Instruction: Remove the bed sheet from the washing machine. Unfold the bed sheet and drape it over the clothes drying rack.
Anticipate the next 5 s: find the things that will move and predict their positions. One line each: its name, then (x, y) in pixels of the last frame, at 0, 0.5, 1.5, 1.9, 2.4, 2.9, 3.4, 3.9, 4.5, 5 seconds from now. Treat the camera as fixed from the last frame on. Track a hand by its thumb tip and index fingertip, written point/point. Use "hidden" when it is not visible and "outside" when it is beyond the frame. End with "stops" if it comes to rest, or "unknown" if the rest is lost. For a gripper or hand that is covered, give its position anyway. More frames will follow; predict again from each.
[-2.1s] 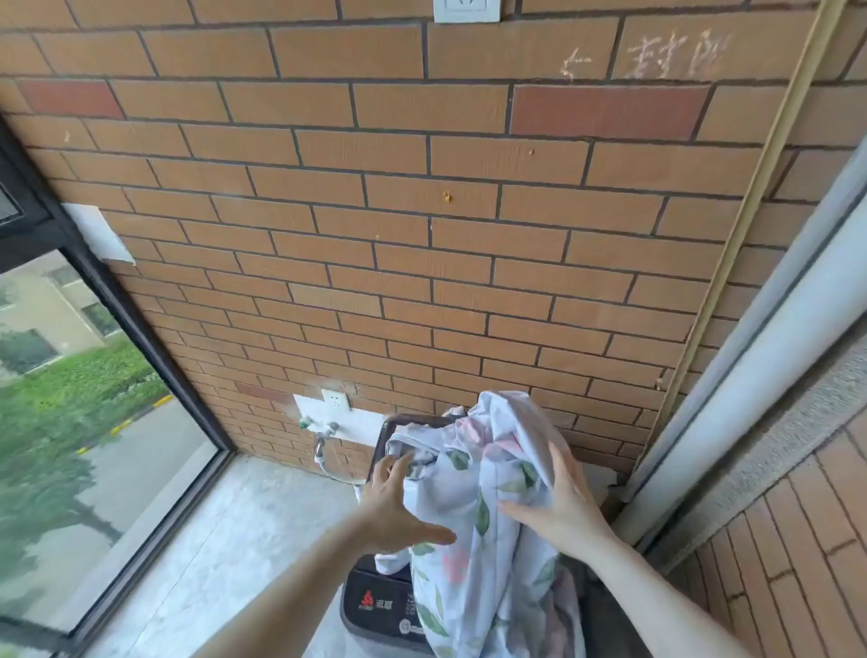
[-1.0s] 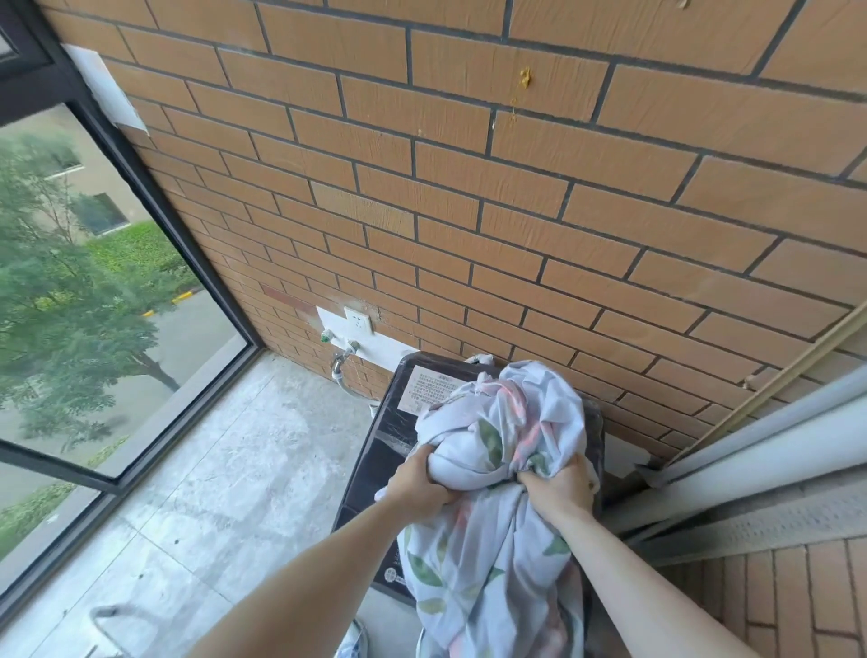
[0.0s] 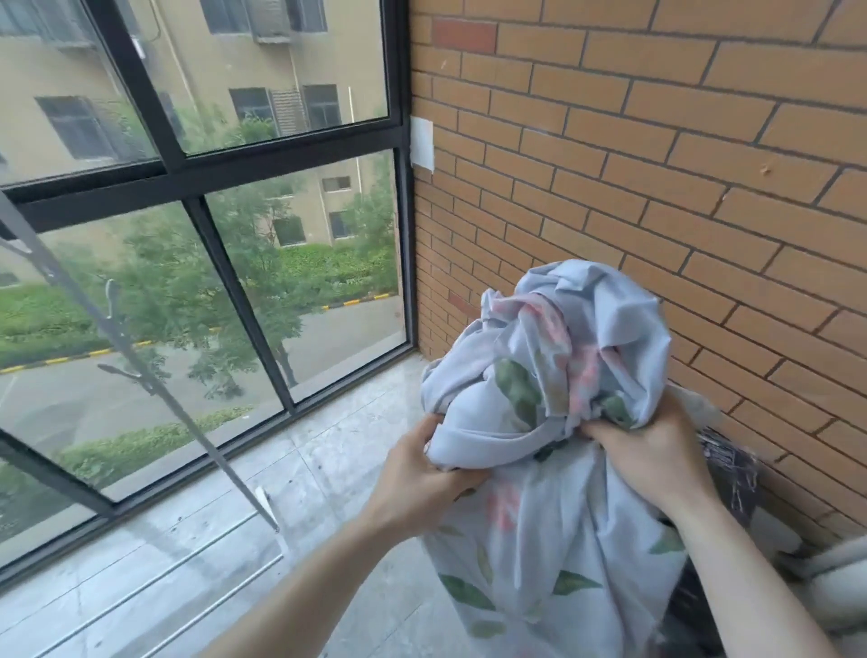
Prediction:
floral bed sheet: (553, 461) (300, 575) outside outside hidden hidden hidden hidden hidden hidden
left hand: (477, 472)/(471, 429) (199, 632)/(177, 582) outside unknown
right hand: (579, 428)/(594, 409) (328, 503)/(347, 463) outside outside outside outside unknown

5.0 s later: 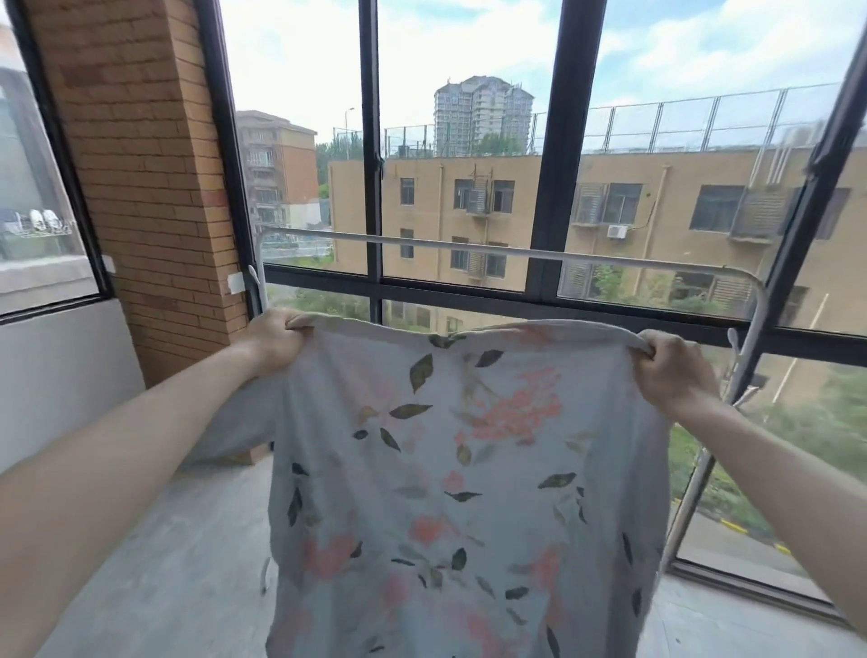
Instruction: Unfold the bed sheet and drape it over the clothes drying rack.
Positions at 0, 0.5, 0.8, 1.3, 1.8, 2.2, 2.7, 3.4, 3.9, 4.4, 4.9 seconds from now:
floral bed sheet: (461, 488) (420, 552) (435, 574) (417, 574) (416, 610) (454, 644) (418, 610) (435, 594) (415, 653) (308, 597) (265, 532)
left hand: (308, 333)/(306, 348) (439, 336)/(411, 351) (346, 411)/(346, 420) (328, 377)/(328, 387) (388, 480)/(390, 442) (411, 461)/(412, 471) (343, 504)/(322, 485) (394, 379)/(395, 389) (361, 387)/(346, 403) (269, 372)/(238, 391) (230, 332)/(200, 347)
right hand: (642, 350)/(638, 365) (443, 455)/(449, 461) (481, 456)/(508, 478) (479, 501)/(501, 517) (454, 470)/(486, 492) (463, 491)/(487, 504) (535, 465)/(545, 476) (468, 469)/(484, 459) (397, 545)/(402, 556) (368, 505)/(368, 520) (357, 429)/(361, 443)

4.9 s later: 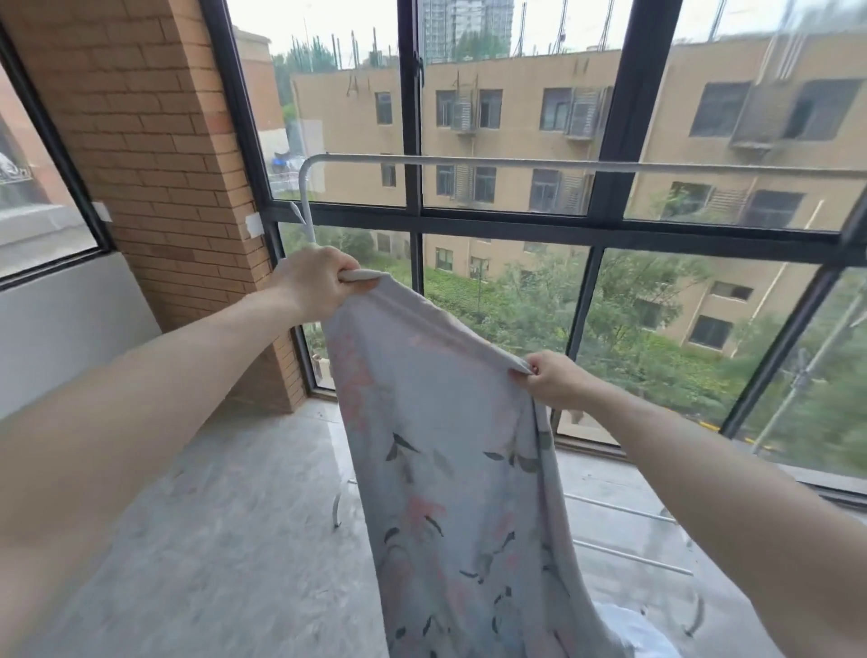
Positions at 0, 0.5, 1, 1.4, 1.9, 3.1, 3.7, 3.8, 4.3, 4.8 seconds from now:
floral bed sheet: (461, 495) (506, 340) (418, 369) (388, 415) (406, 428) (428, 336) (431, 270) (426, 281) (402, 355) (421, 369)
left hand: (375, 278)/(344, 299) (343, 143)/(315, 186) (298, 133)/(307, 152) (316, 196)/(317, 218) (254, 174)/(254, 206) (173, 68)/(186, 79) outside/(102, 33) outside/(94, 21) outside/(79, 31) (174, 113)/(174, 150)
right hand: (516, 377)/(527, 392) (586, 127)/(577, 136) (472, 295)/(465, 297) (406, 325)/(402, 314) (516, 359)/(512, 375) (609, 95)/(634, 108) (588, 14)/(590, 5) (587, 75)/(598, 64) (579, 160)/(579, 169) (566, 171)/(582, 200)

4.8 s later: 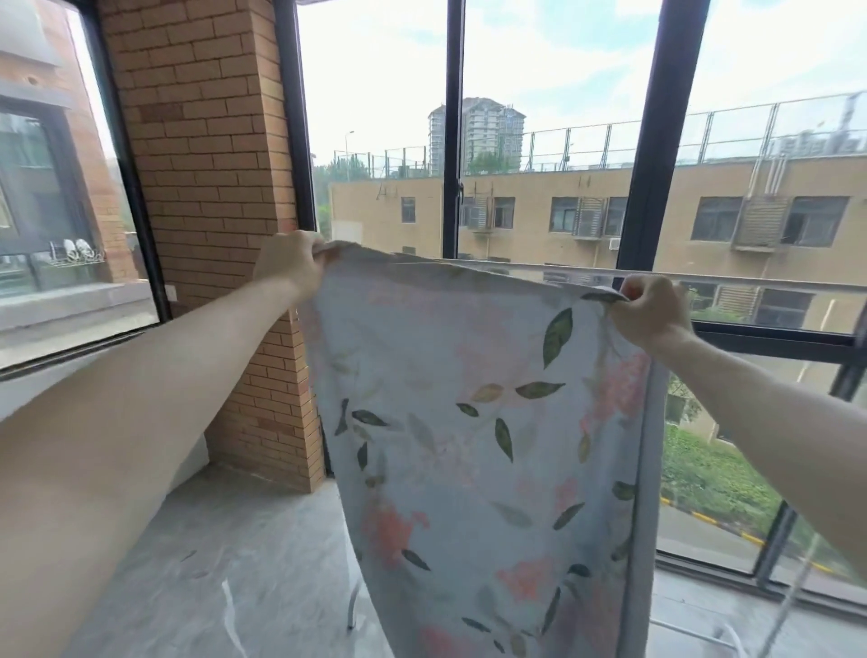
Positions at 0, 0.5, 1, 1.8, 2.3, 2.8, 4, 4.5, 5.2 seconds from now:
floral bed sheet: (494, 448) (493, 462) (485, 458) (502, 460) (485, 456) (472, 454) (513, 453) (516, 458) (502, 484)
left hand: (322, 246)/(319, 270) (349, 275)/(341, 286) (343, 277)/(359, 284) (500, 295)/(512, 304) (516, 240)/(507, 257) (489, 253)/(461, 275) (507, 296)/(502, 253) (508, 279)/(513, 293) (514, 272)/(532, 288)
right hand: (608, 293)/(623, 314) (618, 293)/(631, 309) (616, 299)/(623, 307) (553, 311)/(564, 319) (543, 437)/(547, 403) (550, 453)/(550, 462) (622, 271)/(620, 295) (569, 315)/(593, 343) (543, 406)/(535, 386)

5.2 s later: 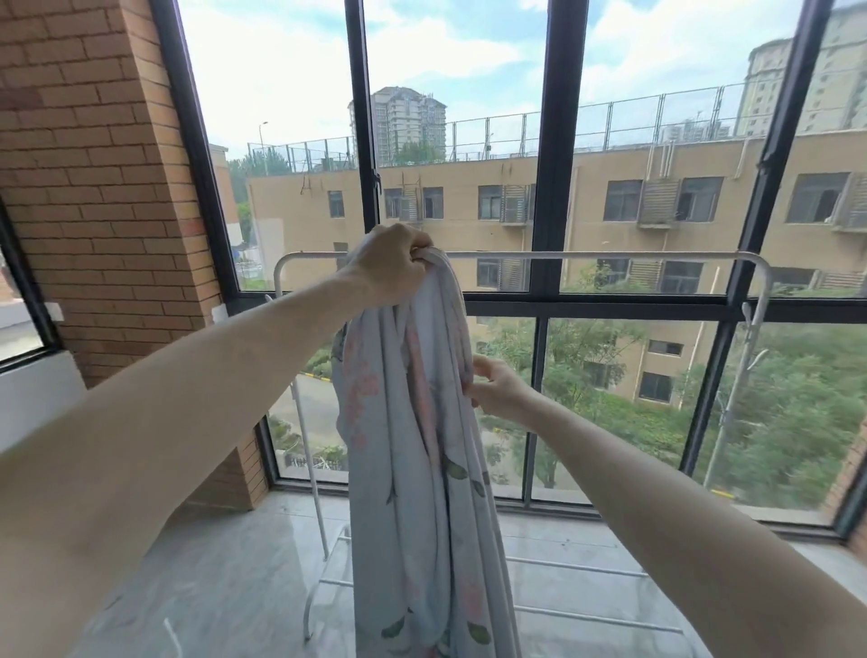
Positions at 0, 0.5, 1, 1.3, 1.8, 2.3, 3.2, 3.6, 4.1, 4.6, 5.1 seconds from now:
floral bed sheet: (420, 468) (414, 472) (427, 479) (421, 490) (419, 480) (471, 452) (458, 506) (447, 500) (458, 476) (477, 432) (442, 478)
left hand: (410, 259)/(429, 273) (363, 269)/(374, 282) (348, 272)/(357, 288) (345, 281)/(353, 295) (335, 296)/(345, 308) (320, 254)/(307, 278) (474, 341)/(467, 327) (409, 299)/(436, 301) (365, 295)/(372, 305) (343, 260)/(334, 276) (351, 283)/(353, 295)
right hand: (457, 387)/(449, 369) (477, 407)/(478, 449) (505, 382)/(539, 397) (497, 394)/(503, 421) (544, 460)/(564, 478) (557, 235)/(557, 244) (496, 269)/(504, 276) (521, 419)/(522, 413) (603, 314)/(613, 342) (605, 214)/(609, 232) (586, 286)/(603, 295)

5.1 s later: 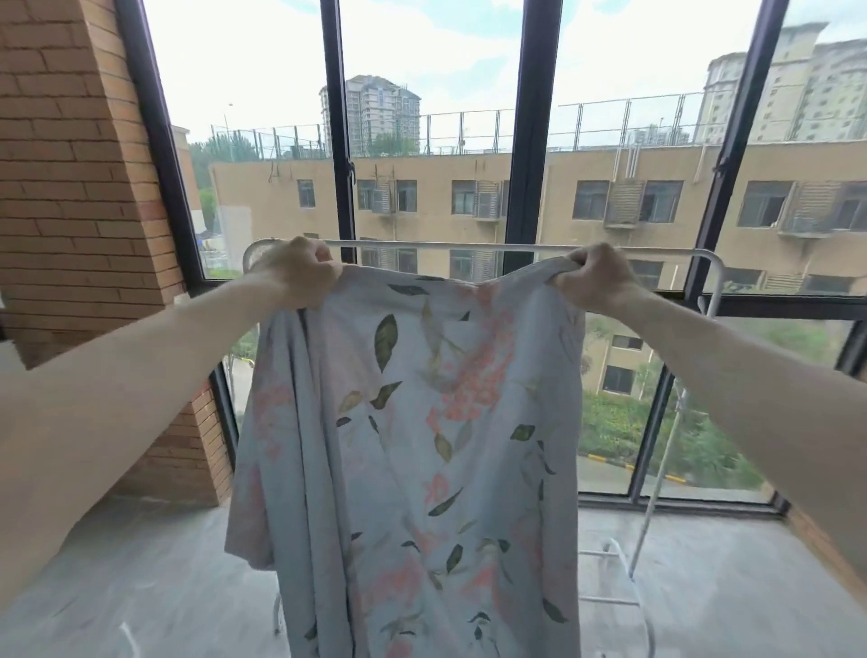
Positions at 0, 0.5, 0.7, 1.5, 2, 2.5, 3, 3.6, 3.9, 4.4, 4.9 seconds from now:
floral bed sheet: (420, 461) (431, 500) (427, 492) (456, 426) (460, 435) (437, 469) (411, 477) (475, 406) (464, 402) (442, 433) (429, 470)
left hand: (330, 268)/(331, 280) (436, 325)/(429, 328) (421, 295)/(417, 299) (386, 282)/(350, 285) (328, 276)/(329, 278) (469, 316)/(455, 302) (416, 271)/(426, 287) (392, 246)/(383, 274) (369, 223)/(361, 250) (359, 249)/(348, 283) (373, 275)/(360, 305)
right hand: (559, 276)/(575, 284) (473, 288)/(480, 296) (479, 319)/(499, 322) (623, 242)/(624, 252) (571, 196)/(602, 198) (464, 252)/(490, 261) (500, 440)/(501, 431) (594, 135)/(588, 151) (628, 153)/(623, 175) (594, 238)/(626, 260) (602, 317)/(612, 330)

